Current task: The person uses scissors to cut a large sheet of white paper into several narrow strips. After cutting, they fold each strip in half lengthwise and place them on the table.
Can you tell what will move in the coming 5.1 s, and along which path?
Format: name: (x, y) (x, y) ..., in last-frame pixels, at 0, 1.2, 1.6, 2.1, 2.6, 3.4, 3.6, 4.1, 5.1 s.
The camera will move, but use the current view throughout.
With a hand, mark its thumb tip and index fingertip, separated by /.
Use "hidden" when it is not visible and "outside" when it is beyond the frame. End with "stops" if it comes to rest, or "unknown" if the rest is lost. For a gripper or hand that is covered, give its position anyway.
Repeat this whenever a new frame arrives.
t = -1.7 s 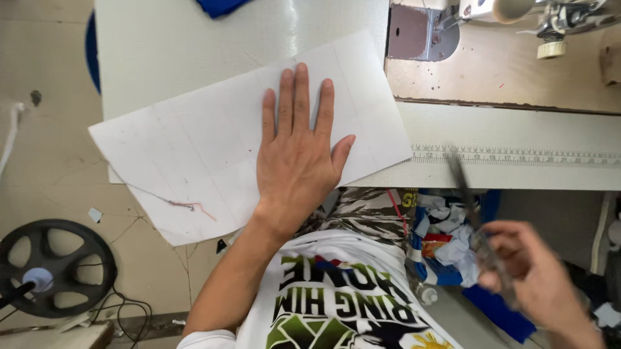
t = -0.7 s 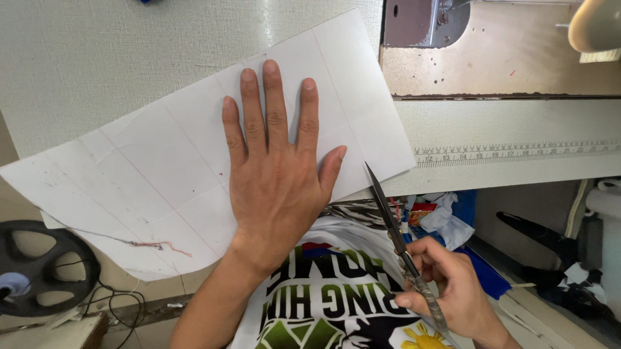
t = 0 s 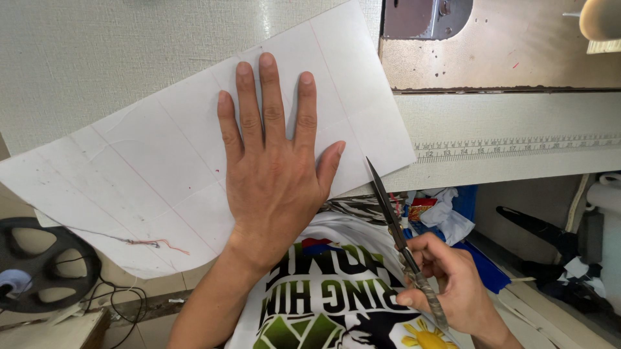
large tailor's scissors: (396, 231) (392, 221) (387, 207) (387, 197) (385, 191) (381, 174) (376, 161) (367, 138) (402, 180)
right hand: (397, 299)/(405, 259) (385, 278)/(406, 252) (382, 269)/(400, 240) (378, 257)/(402, 230) (377, 250)/(401, 228) (369, 231)/(397, 210) (366, 221)/(396, 203) (358, 203)/(390, 183) (410, 255)/(416, 210)

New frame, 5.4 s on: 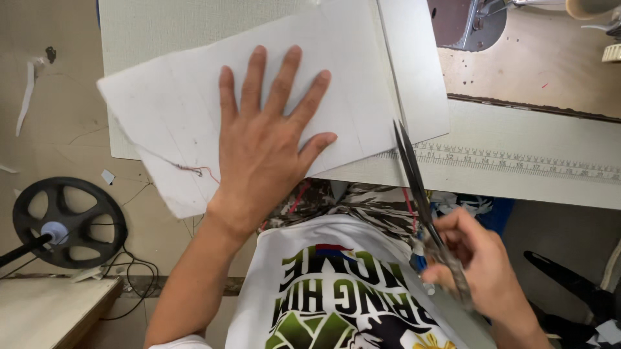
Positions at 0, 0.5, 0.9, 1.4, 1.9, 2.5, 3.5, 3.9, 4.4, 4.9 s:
large tailor's scissors: (423, 207) (401, 225) (402, 224) (400, 224) (398, 223) (397, 218) (387, 189) (386, 186) (396, 181) (399, 198)
large white lined paper sheet: (254, 105) (251, 113) (250, 112) (249, 109) (250, 109) (251, 106) (249, 108) (251, 109) (276, 121) (284, 147)
left hand: (340, 142)/(330, 76) (348, 137)/(325, 70) (348, 136)/(326, 72) (347, 134)/(327, 71) (348, 134)/(327, 71) (347, 133)/(327, 71) (348, 134)/(324, 69) (349, 135)/(325, 69) (355, 146)/(322, 78) (359, 171)/(330, 110)
right hand: (423, 279)/(434, 242) (400, 291)/(417, 256) (401, 287)/(419, 253) (394, 289)/(413, 251) (388, 280)/(414, 254) (386, 275)/(413, 248) (377, 249)/(403, 221) (374, 244)/(401, 220) (388, 234)/(409, 216) (395, 250)/(412, 229)

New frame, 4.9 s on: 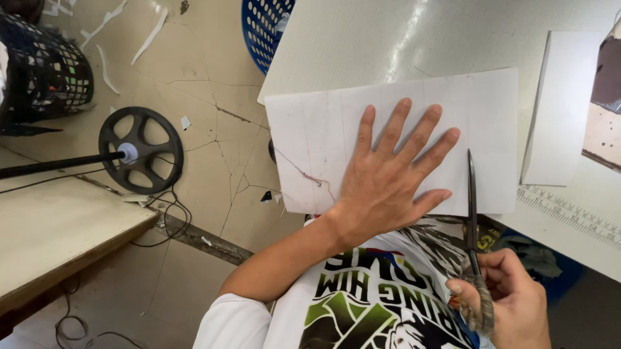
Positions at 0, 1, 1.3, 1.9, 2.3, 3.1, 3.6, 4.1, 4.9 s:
large tailor's scissors: (472, 236) (466, 244) (465, 242) (467, 233) (468, 222) (470, 197) (471, 187) (473, 176) (494, 260)
large white lined paper sheet: (393, 147) (390, 139) (389, 137) (389, 133) (388, 133) (389, 130) (389, 129) (390, 127) (387, 116)
left hand: (455, 194)/(459, 129) (462, 192)/(458, 120) (461, 189)/(455, 119) (463, 191)/(455, 119) (462, 189)/(454, 119) (460, 182)/(451, 114) (461, 180)/(450, 115) (461, 177)/(451, 115) (442, 151)/(441, 106)
right hand: (451, 284)/(474, 271) (440, 292)/(470, 277) (437, 290)/(473, 280) (440, 278)/(471, 271) (442, 269)/(471, 259) (446, 244)/(475, 239) (447, 235)/(476, 228) (450, 227)/(478, 215) (484, 323)/(497, 290)

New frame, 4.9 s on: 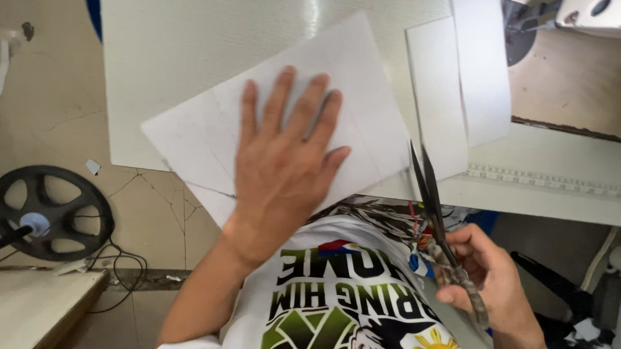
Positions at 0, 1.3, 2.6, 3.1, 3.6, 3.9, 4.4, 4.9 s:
large tailor's scissors: (437, 225) (416, 231) (413, 221) (409, 210) (405, 202) (405, 199) (404, 192) (397, 176)
large white lined paper sheet: (283, 126) (288, 133) (285, 124) (284, 118) (285, 113) stops
left hand: (353, 146)/(335, 99) (348, 146)/(331, 86) (349, 140)/(332, 84) (350, 139)/(333, 84) (349, 138)/(336, 83) (349, 136)/(336, 82) stops
right hand: (442, 293)/(447, 250) (419, 295)/(434, 254) (407, 279)/(431, 254) (403, 270)/(424, 243) (400, 264)/(421, 238) (400, 263)/(423, 235) (399, 255)/(418, 226) (390, 239)/(413, 213)

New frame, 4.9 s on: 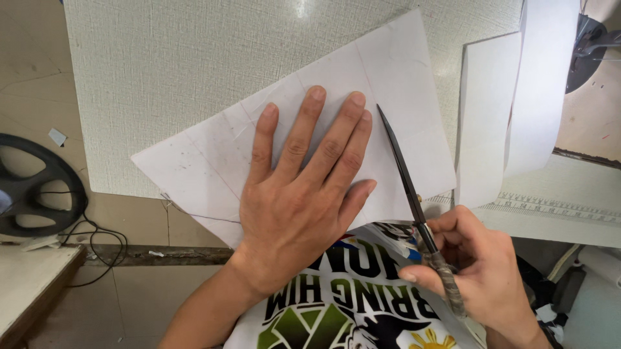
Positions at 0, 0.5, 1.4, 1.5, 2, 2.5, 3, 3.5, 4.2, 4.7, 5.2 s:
large tailor's scissors: (414, 204) (411, 189) (405, 168) (405, 165) (419, 156) (443, 261) (412, 254) (412, 253) (412, 250) (409, 244) (405, 237)
large white lined paper sheet: (307, 143) (307, 142) (310, 141) (309, 141) (282, 153) (288, 156) (285, 160) (284, 159) (284, 154) stops
left hand: (381, 176)/(369, 112) (379, 172)/(369, 110) (379, 171)/(370, 111) (379, 171)/(369, 110) (382, 170)/(361, 114) (340, 182)/(326, 122) (342, 182)/(318, 114) (343, 182)/(318, 113) (349, 181)/(320, 110) stops
right hand: (404, 274)/(428, 244) (402, 263)/(432, 234) (392, 244)/(429, 214) (392, 242)/(430, 212) (412, 248)/(435, 199) (443, 324)/(452, 280) (416, 326)/(432, 280) (412, 323)/(432, 281) (405, 315)/(429, 282) (403, 309)/(426, 277) (401, 302)/(428, 270)

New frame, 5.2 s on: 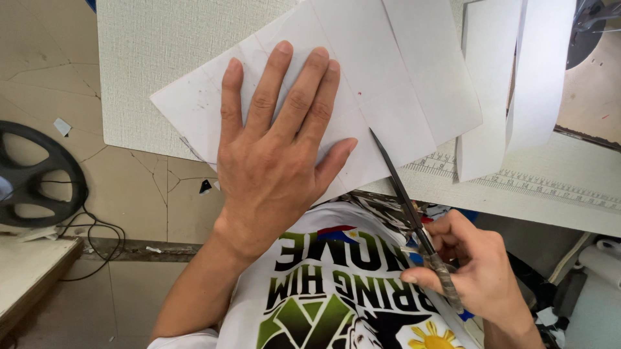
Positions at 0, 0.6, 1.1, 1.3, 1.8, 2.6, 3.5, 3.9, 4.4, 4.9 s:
large tailor's scissors: (411, 213) (403, 197) (400, 187) (396, 179) (395, 173) (391, 163) (380, 140) (375, 127) (397, 107) (439, 235)
large white lined paper sheet: (299, 105) (296, 102) (294, 95) (295, 93) (294, 91) (294, 88) (296, 87) (291, 90) (279, 103) (293, 130)
white paper strip: (434, 62) (434, 62) (434, 62) (434, 62) (434, 62) (434, 62) (434, 62) (434, 62) (446, 22) (458, 49)
white paper strip: hidden hidden hidden hidden hidden hidden hidden hidden (383, 25) (392, 61)
left hand: (362, 132)/(335, 63) (360, 132)/(334, 60) (359, 131)/(320, 63) (359, 128)/(320, 63) (358, 127)/(321, 64) (357, 125)/(323, 64) (359, 123)/(323, 63) (361, 122)/(323, 62) (369, 123)/(332, 64) (336, 142)/(312, 92)
right hand: (407, 277)/(434, 247) (398, 263)/(424, 233) (394, 257)/(417, 224) (392, 249)/(417, 218) (393, 244)/(417, 213) (389, 238)/(415, 205) (374, 218)/(408, 183) (369, 206)/(404, 174) (389, 202)/(414, 156) (441, 303)/(450, 253)

